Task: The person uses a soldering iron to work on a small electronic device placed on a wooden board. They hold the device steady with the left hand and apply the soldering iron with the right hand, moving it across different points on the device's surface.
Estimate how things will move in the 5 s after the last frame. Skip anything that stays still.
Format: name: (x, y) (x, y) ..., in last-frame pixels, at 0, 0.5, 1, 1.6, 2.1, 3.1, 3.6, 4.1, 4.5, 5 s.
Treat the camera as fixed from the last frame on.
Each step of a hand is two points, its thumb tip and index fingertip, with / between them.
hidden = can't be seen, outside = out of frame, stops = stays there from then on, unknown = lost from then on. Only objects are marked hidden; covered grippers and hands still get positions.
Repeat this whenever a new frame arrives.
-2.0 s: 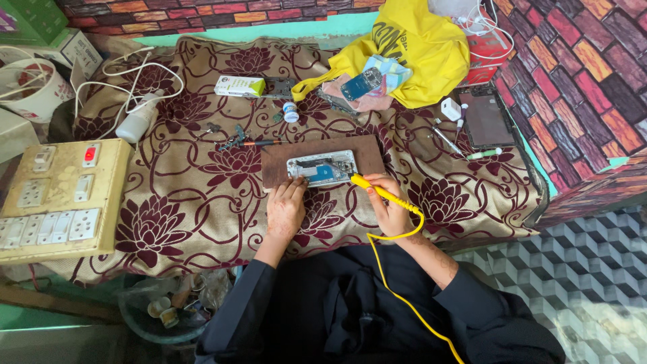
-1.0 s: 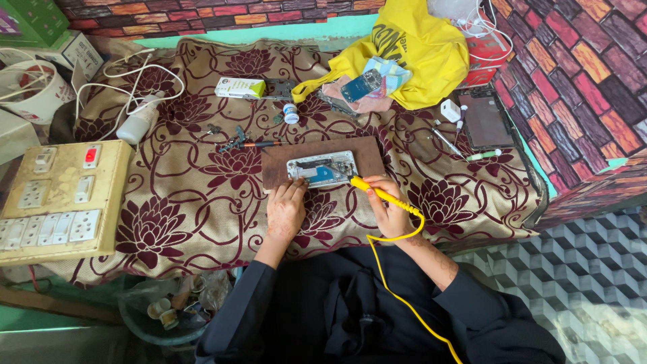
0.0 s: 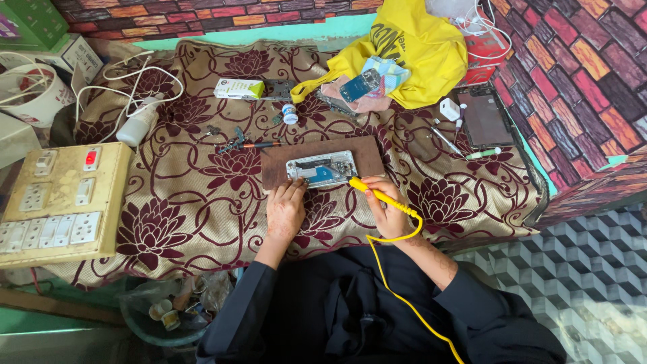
yellow soldering iron: (372, 191) (374, 189) (374, 190) (378, 183) (386, 178) (387, 180) (380, 189) (383, 174) (376, 167) (374, 156)
right hand: (368, 191)/(370, 186) (370, 189)/(372, 184) (369, 190)/(372, 185) (375, 182)/(377, 178) (386, 179)/(386, 174) (390, 181)/(384, 174) (379, 189)/(379, 183) (378, 174)/(379, 167) (368, 168)/(368, 161) (370, 156)/(367, 149)

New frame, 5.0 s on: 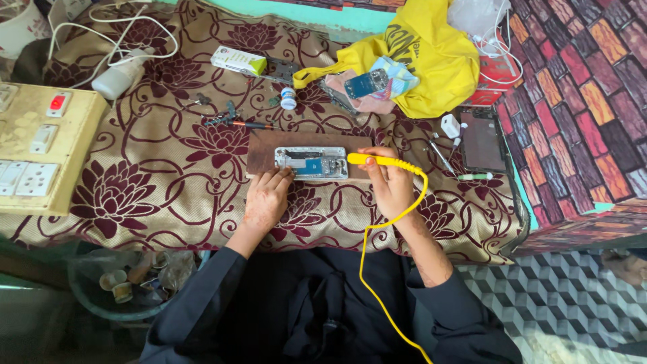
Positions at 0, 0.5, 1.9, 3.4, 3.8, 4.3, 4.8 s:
yellow soldering iron: (373, 160) (371, 159) (380, 172) (385, 170) stops
right hand: (369, 159)/(367, 152) (365, 159)/(366, 151) (387, 171)/(380, 164) (388, 170)/(385, 164) stops

